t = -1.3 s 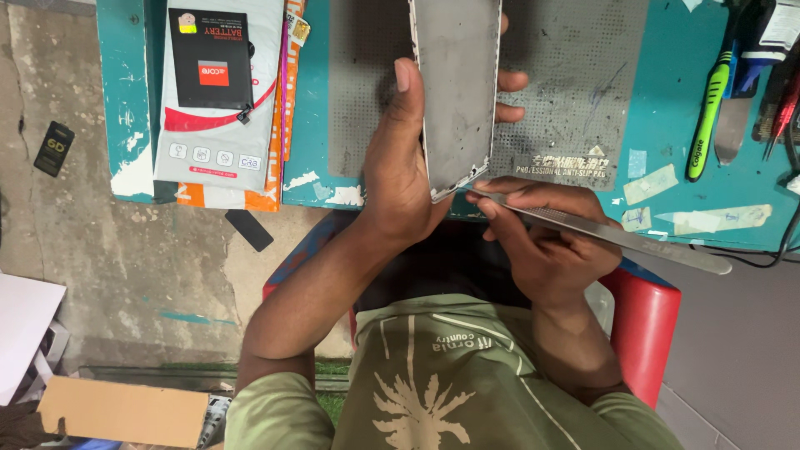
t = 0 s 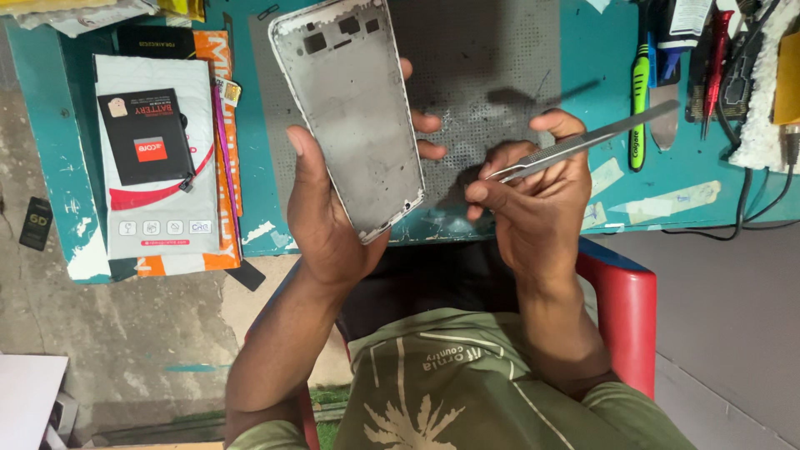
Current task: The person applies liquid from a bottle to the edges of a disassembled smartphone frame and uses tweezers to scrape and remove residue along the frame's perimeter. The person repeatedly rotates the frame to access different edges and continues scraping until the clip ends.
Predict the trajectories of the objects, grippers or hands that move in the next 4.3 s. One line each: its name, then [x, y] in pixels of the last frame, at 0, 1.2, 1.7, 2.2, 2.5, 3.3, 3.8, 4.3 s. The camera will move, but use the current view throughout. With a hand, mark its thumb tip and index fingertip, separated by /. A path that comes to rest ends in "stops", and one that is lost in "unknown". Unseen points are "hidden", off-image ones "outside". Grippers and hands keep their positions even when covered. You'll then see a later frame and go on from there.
silver smartphone frame: [352, 121] [407, 138] [396, 141] [366, 148] [344, 149] [352, 118] [352, 125] [359, 126]
long metal tweezers: [581, 141] [594, 139] [609, 178] [610, 137] [686, 130] [528, 259] [522, 253] [519, 261]
left hand: [281, 134]/[374, 73] [342, 119]/[438, 95] [324, 116]/[423, 86] [283, 128]/[379, 67] [261, 136]/[356, 64] [278, 156]/[379, 81] [285, 157]/[374, 87] [296, 162]/[377, 90]
right hand: [474, 179]/[538, 116] [506, 151]/[505, 139] [502, 150]/[509, 145] [506, 154]/[527, 117] [546, 148]/[558, 111] [430, 233]/[454, 223] [429, 231]/[455, 219] [424, 234]/[448, 223]

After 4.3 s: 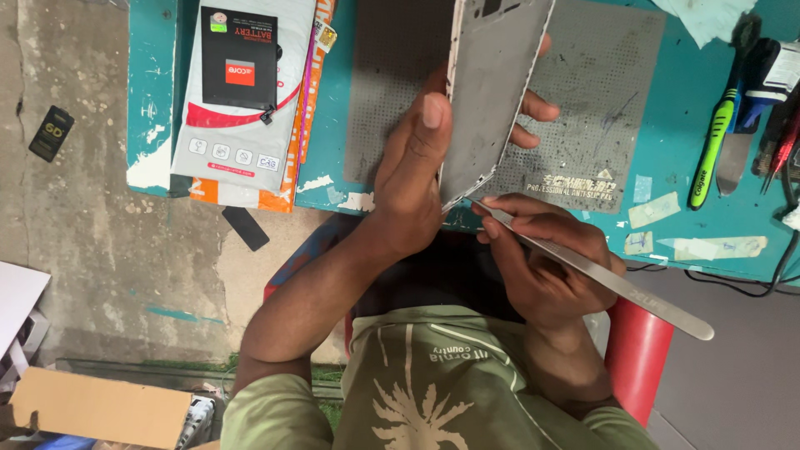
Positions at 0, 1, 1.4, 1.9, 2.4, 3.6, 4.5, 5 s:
silver smartphone frame: [490, 87] [492, 89] [502, 95] [501, 94] [490, 93] [489, 96] [444, 132] [423, 85]
long metal tweezers: [592, 269] [590, 269] [609, 223] [592, 185] [616, 218] [603, 244] [545, 204] [544, 197]
left hand: [425, 105]/[508, 57] [433, 117]/[506, 60] [442, 125]/[511, 77] [429, 123]/[513, 68] [416, 119]/[513, 58] [416, 117]/[512, 47] [368, 168]/[471, 46] [347, 128]/[441, 26]
right hand: [492, 221]/[526, 214] [487, 218]/[521, 213] [493, 207]/[522, 195] [504, 195]/[523, 182] [518, 205]/[547, 196] [503, 209]/[532, 203] [484, 201]/[492, 190] [504, 198]/[515, 178]

